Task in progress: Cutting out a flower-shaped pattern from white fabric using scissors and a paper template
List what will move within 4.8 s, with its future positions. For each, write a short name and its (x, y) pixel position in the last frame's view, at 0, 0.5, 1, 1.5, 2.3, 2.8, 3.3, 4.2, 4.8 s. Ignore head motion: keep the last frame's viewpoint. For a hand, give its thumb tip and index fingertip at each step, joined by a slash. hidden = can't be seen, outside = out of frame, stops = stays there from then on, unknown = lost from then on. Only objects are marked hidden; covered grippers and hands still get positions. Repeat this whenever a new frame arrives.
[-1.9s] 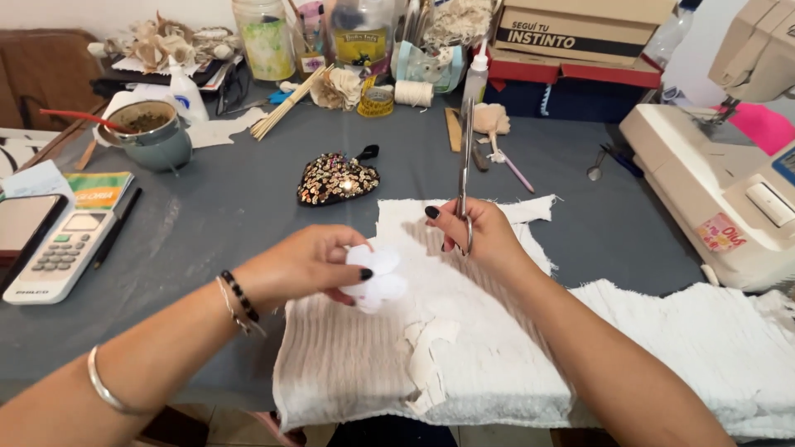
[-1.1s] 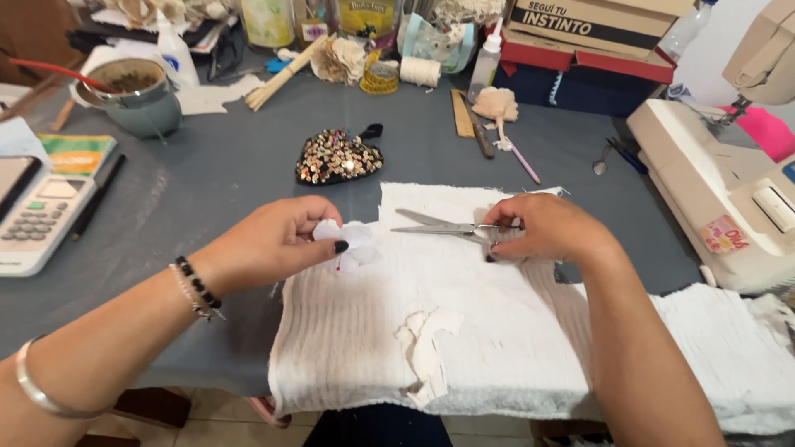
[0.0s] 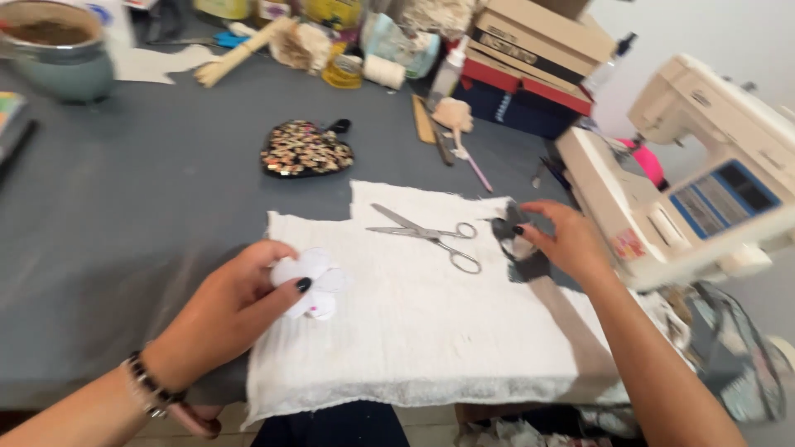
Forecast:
white paper flower template: (309, 282) (323, 266) (344, 261) (306, 257) (316, 247) (318, 242) (367, 178) (358, 192) (402, 180)
pink-headed pin: (313, 308) (338, 299) hidden hidden hidden hidden hidden hidden hidden
large white fabric sheet: (441, 317) (441, 317) (441, 317) (441, 317) (441, 317) (441, 317) (441, 317) (441, 317) (407, 315)
left hand: (298, 286)/(299, 272) (320, 274)/(334, 274) (344, 262)/(354, 261) (313, 256)/(324, 257) (302, 250)/(306, 241) (299, 242)/(298, 237) (289, 233)/(289, 214) (312, 267)/(319, 244) (283, 227)/(280, 212)
right hand: (523, 226)/(518, 210) (340, 306)/(349, 292) (412, 294)/(415, 297) (531, 231)/(535, 238) (334, 241)/(322, 215) (341, 220)/(328, 213) (391, 166)/(384, 165) (378, 176)/(372, 174) (428, 169)/(436, 149)

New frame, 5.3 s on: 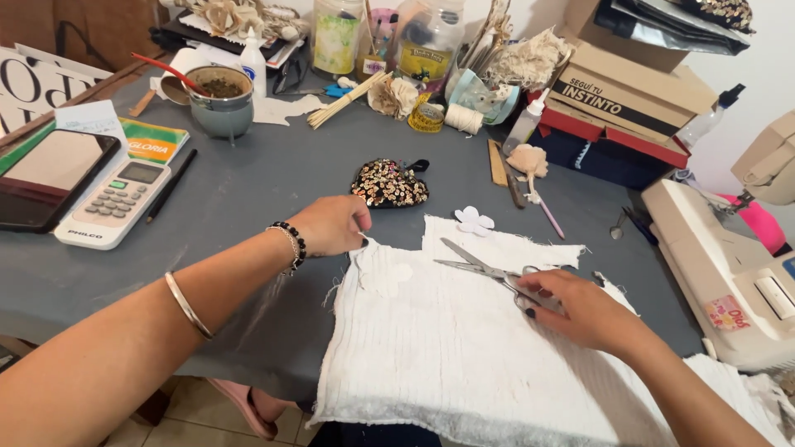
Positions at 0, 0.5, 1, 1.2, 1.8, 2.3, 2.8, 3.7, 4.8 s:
metal scissors: (493, 272) (493, 269) (489, 264) (502, 253) (450, 220) (416, 208) (401, 213) (409, 220) (425, 242)
large white fabric sheet: (472, 341) (473, 342) (469, 341) (463, 339) (453, 328) (447, 317) (443, 320) (438, 320) (446, 317)
left hand: (358, 245)/(364, 234) (357, 237)/(363, 231) (389, 274)/(382, 253) (389, 269)/(388, 252) (393, 255)/(400, 250) (398, 255)/(390, 263) (396, 253)/(391, 265) (403, 247)/(407, 254) (408, 252)/(417, 255)
right hand: (534, 311)/(520, 283) (534, 303)/(514, 275) (533, 288)/(517, 266) (543, 272)/(546, 255) (501, 241)/(508, 198) (489, 227)/(488, 184) (479, 230)/(491, 184) (490, 231)/(504, 197) (501, 267)/(517, 227)

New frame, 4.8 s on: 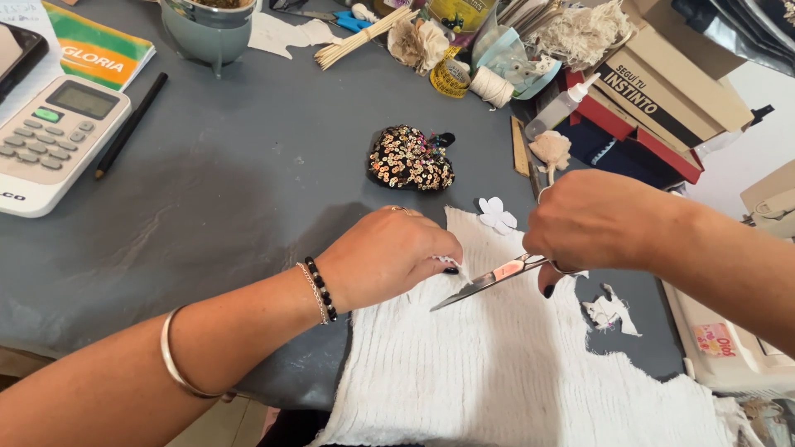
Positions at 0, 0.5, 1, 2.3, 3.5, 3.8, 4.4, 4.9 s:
metal scissors: (497, 276) (497, 307) (481, 323) (487, 329) (438, 322) (441, 317) (421, 313) (409, 310)
large white fabric sheet: (491, 351) (495, 356) (496, 357) (495, 368) (480, 368) (480, 369) (483, 388) (490, 390)
right hand: (541, 288)/(567, 246) (537, 344)/(569, 305) (499, 366)/(541, 342) (503, 381)/(548, 356) (449, 374)/(499, 352) (458, 367)/(506, 351) (429, 356)/(480, 342) (414, 348)/(465, 337)

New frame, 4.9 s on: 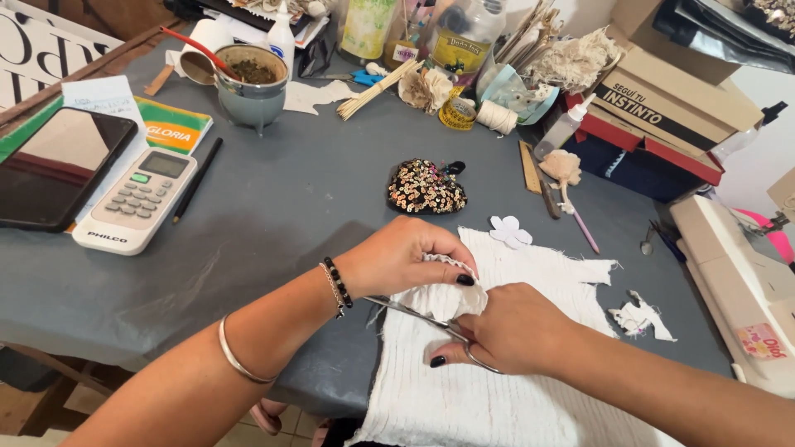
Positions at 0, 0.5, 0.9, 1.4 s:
metal scissors: (432, 322) (441, 324) (464, 324) (555, 280)
large white fabric sheet: (503, 379) (511, 377) (527, 389) (527, 389)
small square of white fabric: (445, 296) (448, 295) (442, 261) (457, 364)
left hand: (464, 274)/(471, 275) (469, 276)/(476, 279) (458, 235)/(466, 235) (439, 284)/(436, 248)
right hand: (439, 355)/(487, 345) (430, 355)/(490, 350) (485, 371)/(535, 352) (568, 316)/(574, 307)

